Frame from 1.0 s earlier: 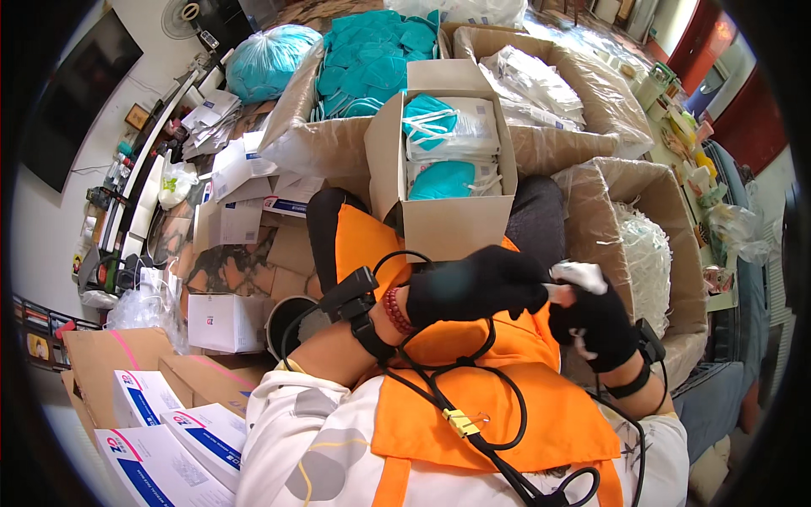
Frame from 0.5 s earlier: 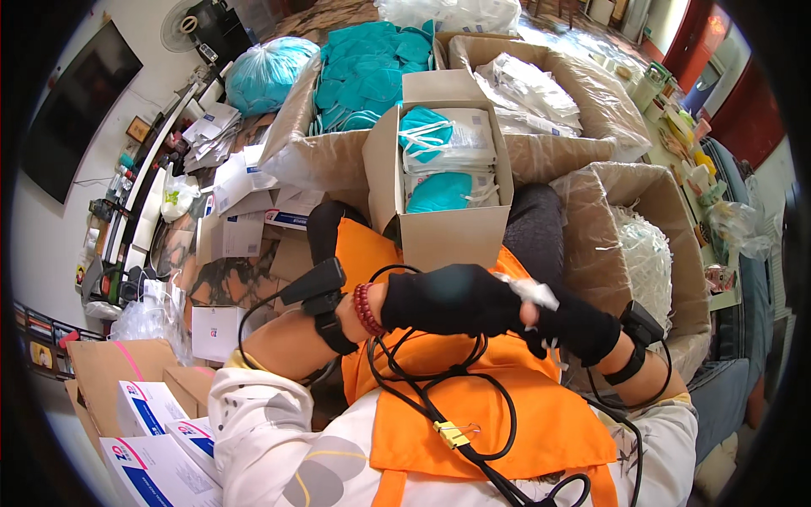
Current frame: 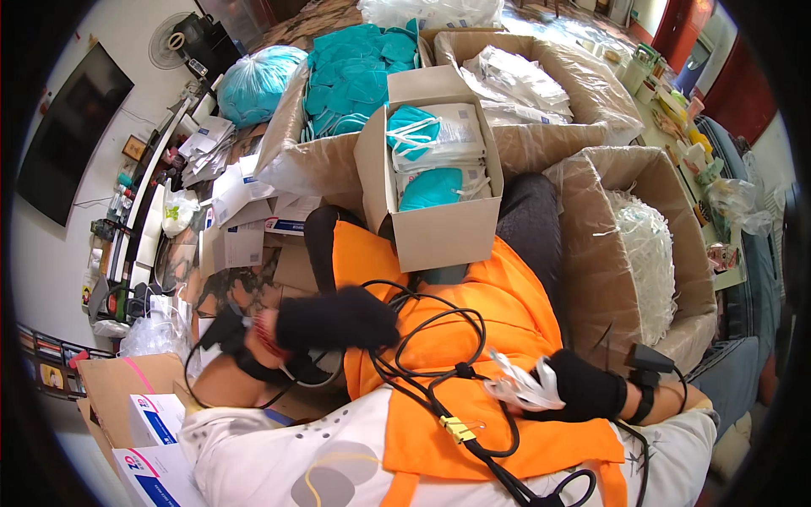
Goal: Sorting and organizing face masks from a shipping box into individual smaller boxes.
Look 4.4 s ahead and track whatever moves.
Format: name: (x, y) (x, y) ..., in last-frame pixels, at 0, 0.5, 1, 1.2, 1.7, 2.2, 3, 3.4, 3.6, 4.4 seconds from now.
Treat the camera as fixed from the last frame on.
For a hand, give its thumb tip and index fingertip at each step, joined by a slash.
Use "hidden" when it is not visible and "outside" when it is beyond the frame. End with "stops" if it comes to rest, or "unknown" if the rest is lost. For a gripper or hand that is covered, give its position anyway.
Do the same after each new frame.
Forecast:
bundle of white elastic straps: (527, 385) (542, 195) (523, 204) (506, 213) (502, 217) (504, 217) (594, 240) (574, 212) (670, 168) hidden
left hand: (394, 343)/(390, 339) (450, 242)/(462, 251) (480, 261)/(484, 255) (487, 266)/(490, 245) (490, 263)/(497, 244) (489, 268)/(493, 268) (345, 227)/(363, 225) (324, 243)/(331, 237) (295, 303)/(295, 302) (372, 218)/(371, 210)
right hand: (519, 403)/(505, 387) (559, 178)/(538, 190) (530, 194)/(510, 203) (515, 198)/(493, 215) (509, 203)/(488, 212) (511, 215)/(496, 216) (581, 254)/(574, 242) (572, 218)/(568, 213) (665, 175)/(658, 168) (603, 179)/(607, 175)

